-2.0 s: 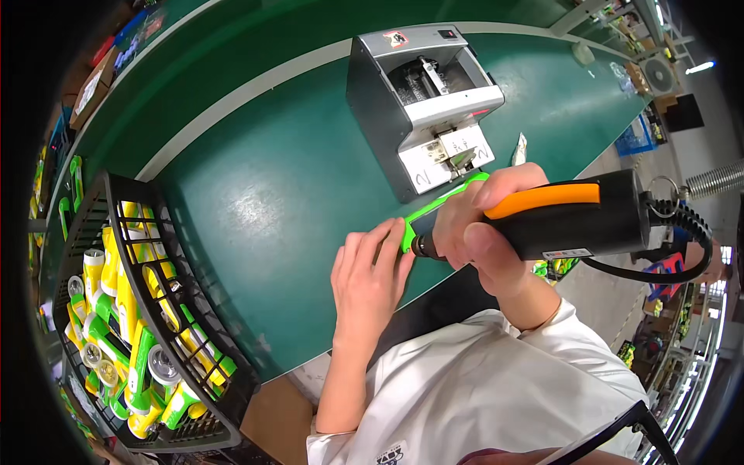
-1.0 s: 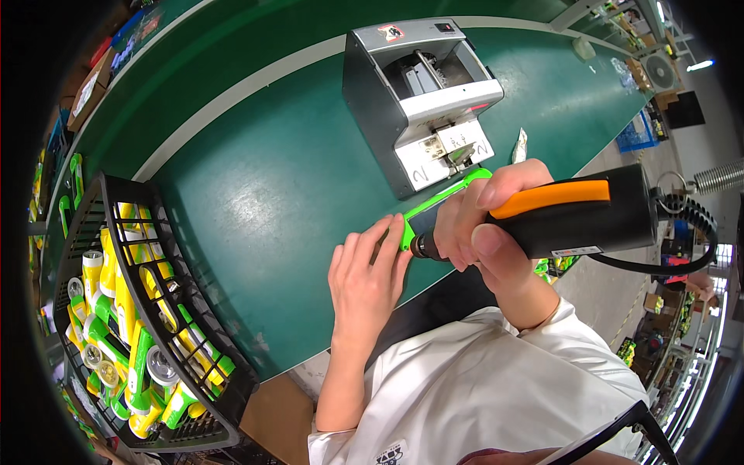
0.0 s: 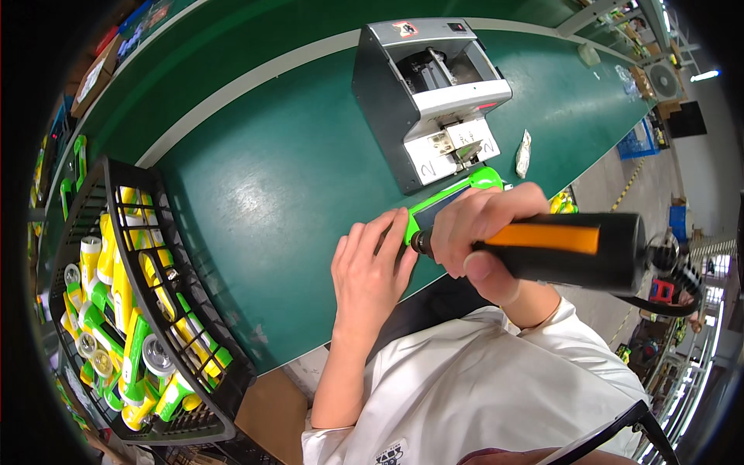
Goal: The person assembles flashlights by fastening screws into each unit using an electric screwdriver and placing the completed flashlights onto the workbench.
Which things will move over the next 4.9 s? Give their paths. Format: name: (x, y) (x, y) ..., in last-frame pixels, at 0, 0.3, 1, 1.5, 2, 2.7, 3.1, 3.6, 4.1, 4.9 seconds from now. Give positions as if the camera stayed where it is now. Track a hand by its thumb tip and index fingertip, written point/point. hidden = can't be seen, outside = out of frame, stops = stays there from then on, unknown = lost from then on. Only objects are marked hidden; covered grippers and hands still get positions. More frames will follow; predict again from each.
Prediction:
black and orange electric screwdriver: (542, 246) (517, 262) (519, 252) (625, 157) (622, 149) (584, 148) (549, 148) (524, 162) (533, 171) (558, 192)
green and yellow flashlight: (449, 201) (444, 202) (451, 197) (404, 231) (412, 224) (422, 221) (428, 220) stops
left hand: (407, 251)/(403, 213) (408, 249)/(404, 215) (411, 252)/(404, 217) (364, 276)/(353, 244) (411, 248)/(404, 213) unknown
right hand: (453, 264)/(481, 225) (429, 264)/(459, 257) (441, 247)/(453, 226) (606, 136)/(611, 117) (552, 125)/(574, 99) (504, 140)/(522, 112) (464, 152)/(486, 121) (454, 165)/(479, 146) (457, 164)/(481, 147) (478, 183)/(505, 162)

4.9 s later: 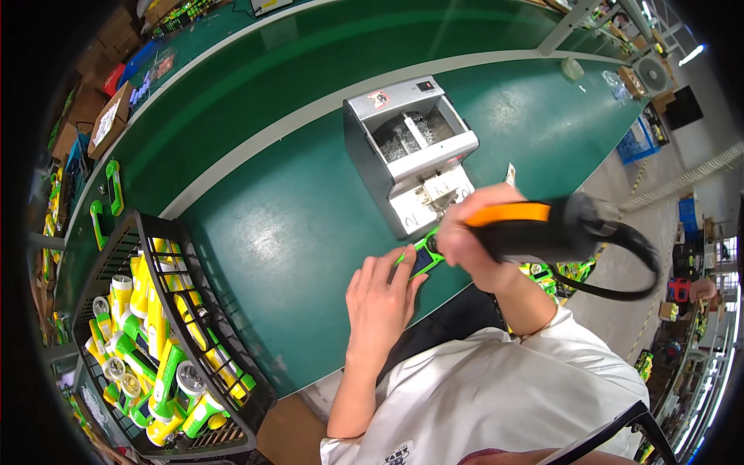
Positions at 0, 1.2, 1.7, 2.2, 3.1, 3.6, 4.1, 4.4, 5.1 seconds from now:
black and orange electric screwdriver: (517, 230) (558, 202) (536, 224) (514, 252) (610, 216) (596, 196) (583, 189) (577, 190) (583, 181)
green and yellow flashlight: (421, 257) (420, 256) (420, 257) (420, 257) (446, 265) (464, 203) (426, 5) (380, 23) (394, 16)
left hand: (421, 276)/(411, 253) (419, 274)/(410, 252) (420, 273)/(410, 253) (419, 273)/(413, 253) (432, 288)/(427, 252) (435, 232)/(419, 181) (412, 32)/outside (369, 37)/(371, 16) (344, 26)/(337, 13)
right hand: (447, 231)/(466, 212) (488, 205)/(499, 178) (467, 230)/(484, 208) (448, 253)/(468, 237) (585, 201)/(590, 185) (569, 188)/(576, 173) (554, 180)/(563, 168) (548, 181)/(558, 168) (564, 171)/(566, 164)

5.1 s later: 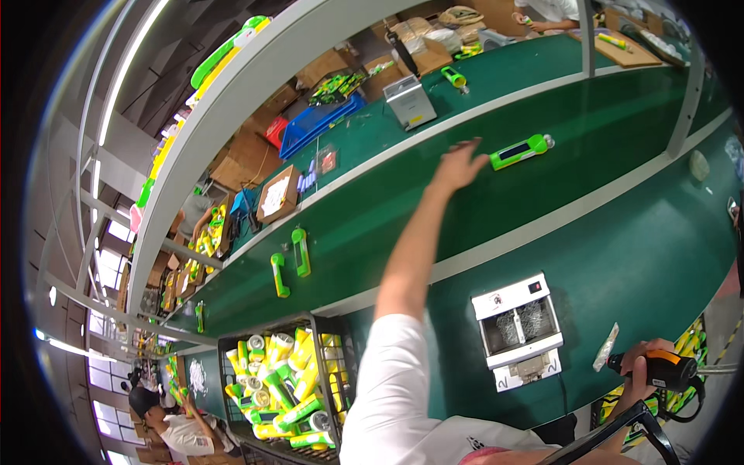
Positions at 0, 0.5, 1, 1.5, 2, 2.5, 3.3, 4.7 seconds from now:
black and orange electric screwdriver: (656, 367) (663, 386) (636, 374) (609, 388) (573, 366) (538, 417) (511, 424) (556, 377)
green and yellow flashlight: (301, 252) (317, 247) (344, 322) (484, 433) (504, 411) (508, 409) (493, 415) (529, 399)
left hand: (485, 159)/(477, 139) (323, 247)/(310, 243) (365, 318)/(326, 288) (471, 442)/(473, 425) (484, 424)/(478, 403) (505, 417)/(484, 385) (503, 416)/(479, 384) (500, 411)/(497, 398)
right hand: (640, 360)/(651, 345) (638, 380)/(655, 358) (619, 368)/(620, 347) (578, 378)/(589, 359) (529, 366)/(538, 355) (493, 413)/(503, 400) (469, 423)/(477, 412) (505, 383)/(519, 369)

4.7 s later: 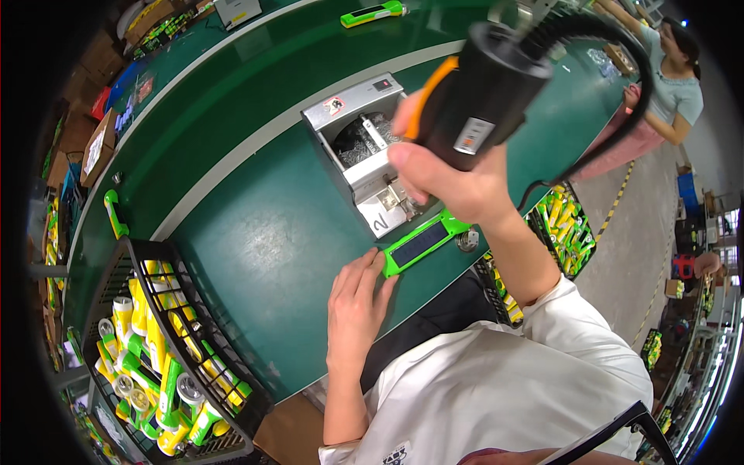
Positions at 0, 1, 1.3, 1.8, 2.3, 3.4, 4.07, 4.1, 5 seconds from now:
black and orange electric screwdriver: (463, 116) (473, 249) (446, 260) (568, 186) (505, 143) (481, 201) (538, 205) (545, 198) (535, 179)
green and yellow flashlight: (423, 242) (418, 230) (434, 223) (396, 258) (408, 249) (407, 256) stops
left hand: (391, 278)/(380, 259) (398, 278)/(388, 253) (397, 278)/(388, 258) (371, 300)/(357, 282) (404, 270)/(394, 243) (408, 271)/(399, 248) stops
right hand: (389, 154)/(400, 130) (403, 269)/(416, 242) (387, 293)/(388, 268) (524, 178)/(533, 155) (423, 164)/(433, 141) (405, 220)/(416, 200) (464, 212)/(478, 182) (487, 203)/(498, 174) (458, 172)/(478, 141)

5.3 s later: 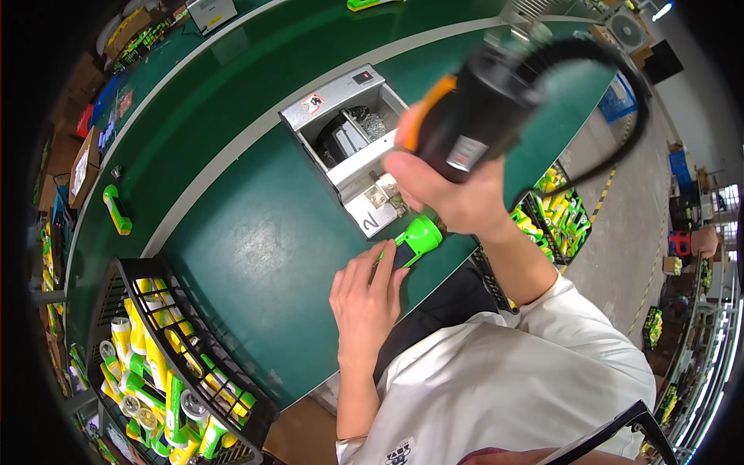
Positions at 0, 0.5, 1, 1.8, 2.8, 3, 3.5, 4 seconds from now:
black and orange electric screwdriver: (465, 128) (530, 197) (501, 215) (463, 214) (475, 225) (536, 237) (580, 198) (562, 164)
green and yellow flashlight: (402, 253) (401, 253) (392, 253) (397, 258) (401, 254) (401, 258) (406, 287) (311, 217)
left hand: (402, 270)/(392, 246) (400, 269)/(391, 246) (395, 269)/(385, 246) (401, 269)/(389, 244) (403, 269)/(394, 249) (399, 275)/(393, 253) (392, 304)/(384, 281) (321, 257)/(269, 205)
right hand: (385, 167)/(397, 143) (453, 216)/(468, 186) (424, 239)/(439, 202) (405, 247)/(410, 229) (416, 242)/(431, 232) (455, 244)/(472, 217) (547, 191)/(551, 168) (531, 160)/(535, 141)

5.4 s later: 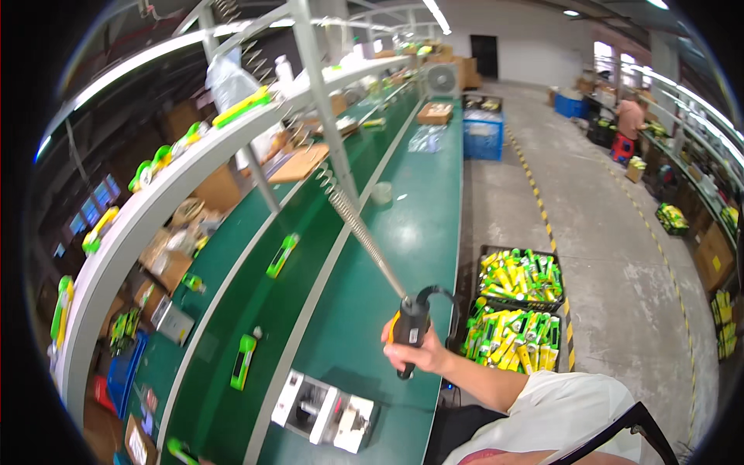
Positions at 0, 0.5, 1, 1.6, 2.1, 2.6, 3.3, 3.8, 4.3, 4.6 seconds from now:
black and orange electric screwdriver: (409, 335) (410, 346) (414, 342) (374, 375) (340, 376) (326, 372) (328, 370) (346, 393) (351, 411) (356, 418)
green and yellow flashlight: (183, 451) outside (381, 451) (378, 443) (386, 439) (383, 438) (380, 440) (379, 433) (375, 443) (375, 445)
left hand: (198, 456)/outside outside/(365, 457) (405, 459)/(385, 446) outside/(366, 457) (394, 463)/(379, 453) (391, 464)/(371, 455) (388, 464)/(365, 455) (394, 445)/(366, 440) (395, 445)/(359, 441) (397, 443)/(358, 439)
right hand: (388, 351)/(386, 338) (398, 311)/(392, 305) (412, 327)/(412, 331) (363, 387)/(354, 373) (325, 404)/(317, 391) (313, 396)/(312, 388) (316, 396)/(311, 387) (335, 416)/(327, 405) (339, 439)/(330, 425) (344, 443)/(339, 427)

